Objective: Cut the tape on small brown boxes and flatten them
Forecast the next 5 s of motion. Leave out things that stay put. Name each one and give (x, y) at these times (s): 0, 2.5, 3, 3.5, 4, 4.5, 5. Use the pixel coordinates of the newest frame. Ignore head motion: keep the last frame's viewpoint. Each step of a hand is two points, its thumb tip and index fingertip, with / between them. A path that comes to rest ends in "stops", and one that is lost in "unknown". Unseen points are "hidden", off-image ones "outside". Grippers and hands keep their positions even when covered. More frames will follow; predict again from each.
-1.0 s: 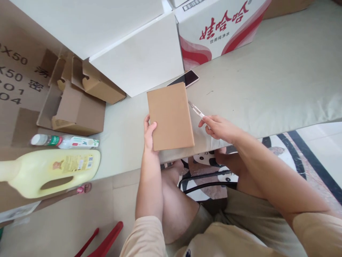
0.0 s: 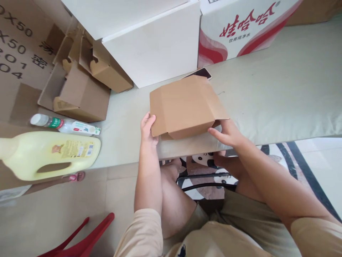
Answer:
small brown cardboard box: (186, 107) (190, 95) (264, 65) (300, 25) outside stops
small brown cardboard box: (111, 69) (111, 69) (111, 69) (111, 69) (111, 69) (106, 66) (175, 104)
left hand: (154, 113)/(156, 112) (165, 118)/(167, 108) (159, 115)/(163, 111) (174, 117)/(177, 118) (162, 120)/(168, 121) (148, 121)/(152, 124) (113, 127)/(110, 117)
right hand: (207, 128)/(204, 117) (241, 100)/(226, 99) (290, 115)/(288, 114) unknown

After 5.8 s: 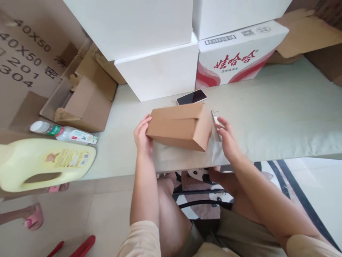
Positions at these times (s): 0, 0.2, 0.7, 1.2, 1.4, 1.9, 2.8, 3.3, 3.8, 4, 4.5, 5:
small brown cardboard box: (179, 126) (181, 110) (188, 119) (179, 124) (177, 125) (177, 128) (178, 127) (181, 123) (183, 127) (183, 126) (181, 123) (182, 122)
white utility knife: (216, 124) (216, 124) (216, 124) (216, 124) (217, 123) (207, 121) (206, 130) (218, 123) stops
left hand: (145, 120)/(153, 119) (151, 124)/(156, 123) (172, 131)/(168, 131) (167, 132)/(164, 121) (160, 131)/(164, 126) (163, 133)/(162, 122) (166, 130)/(165, 124) (159, 127)/(160, 122) unknown
right hand: (219, 128)/(215, 120) (208, 138)/(200, 124) (205, 133)/(204, 120) (203, 135)/(199, 126) (216, 128)/(218, 122) (211, 129)/(206, 119) (212, 134)/(204, 127) (205, 140)/(198, 128) (203, 143)/(196, 133) (206, 136)/(203, 123) (198, 145)/(200, 126) (209, 136)/(203, 122)

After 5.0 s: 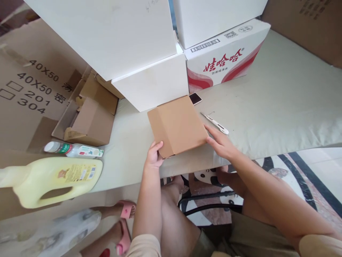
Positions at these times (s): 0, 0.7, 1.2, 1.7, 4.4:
small brown cardboard box: (178, 127) (179, 134) (185, 147) (184, 139) (172, 117)
left hand: (164, 142)/(164, 139) (162, 148)/(167, 145) (163, 153)/(167, 149) (158, 139)/(159, 140) (148, 134)/(148, 127)
right hand: (204, 138)/(198, 125) (207, 138)/(201, 122) (208, 131)/(204, 118) (213, 130)/(212, 114) (217, 120)/(207, 124)

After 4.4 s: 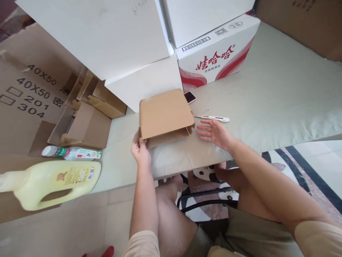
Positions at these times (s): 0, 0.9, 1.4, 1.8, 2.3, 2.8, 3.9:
small brown cardboard box: (166, 117) (192, 129) hidden hidden hidden hidden hidden
small brown cardboard box: (107, 99) (107, 99) (107, 99) (107, 99) (107, 99) hidden (180, 144)
left hand: (142, 135)/(142, 128) (151, 138)/(153, 140) (159, 139)/(161, 142) (153, 142)/(149, 150) (138, 146)/(132, 155) (131, 145)/(126, 156) (147, 149)/(151, 135)
right hand: (210, 119)/(200, 122) (219, 129)/(219, 131) unknown

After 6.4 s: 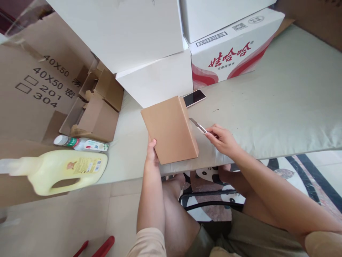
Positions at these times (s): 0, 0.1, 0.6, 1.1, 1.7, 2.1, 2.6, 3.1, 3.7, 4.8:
small brown cardboard box: (170, 131) (170, 131) (167, 130) (168, 134) (167, 133) (168, 133) (167, 132) (166, 123) (185, 117) (187, 125)
white utility knife: (202, 129) (201, 130) (201, 132) (200, 133) (200, 133) (201, 134) (201, 136) (210, 124) (206, 121) hidden
left hand: (152, 138)/(161, 136) (152, 138)/(161, 136) (148, 136)/(157, 134) (147, 138)/(162, 133) (148, 139)/(160, 133) (149, 139)/(161, 134) (149, 137)/(162, 133) (144, 134)/(153, 130) (149, 131)/(155, 124) (159, 130)/(160, 127)
right hand: (204, 133)/(203, 136) (204, 135)/(202, 138) (206, 138)/(199, 137) (206, 139)/(197, 134) (206, 139)/(197, 135) (205, 139)/(197, 137) (205, 140)/(197, 139) (213, 131)/(208, 123) (205, 139)/(200, 122) (202, 148)/(201, 128)

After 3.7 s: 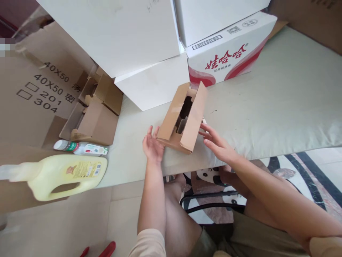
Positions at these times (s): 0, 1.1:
small brown cardboard box: (183, 119) (186, 127)
left hand: (148, 134)/(154, 126) (158, 132)/(159, 130)
right hand: (204, 140)/(198, 124) (201, 149)/(200, 130)

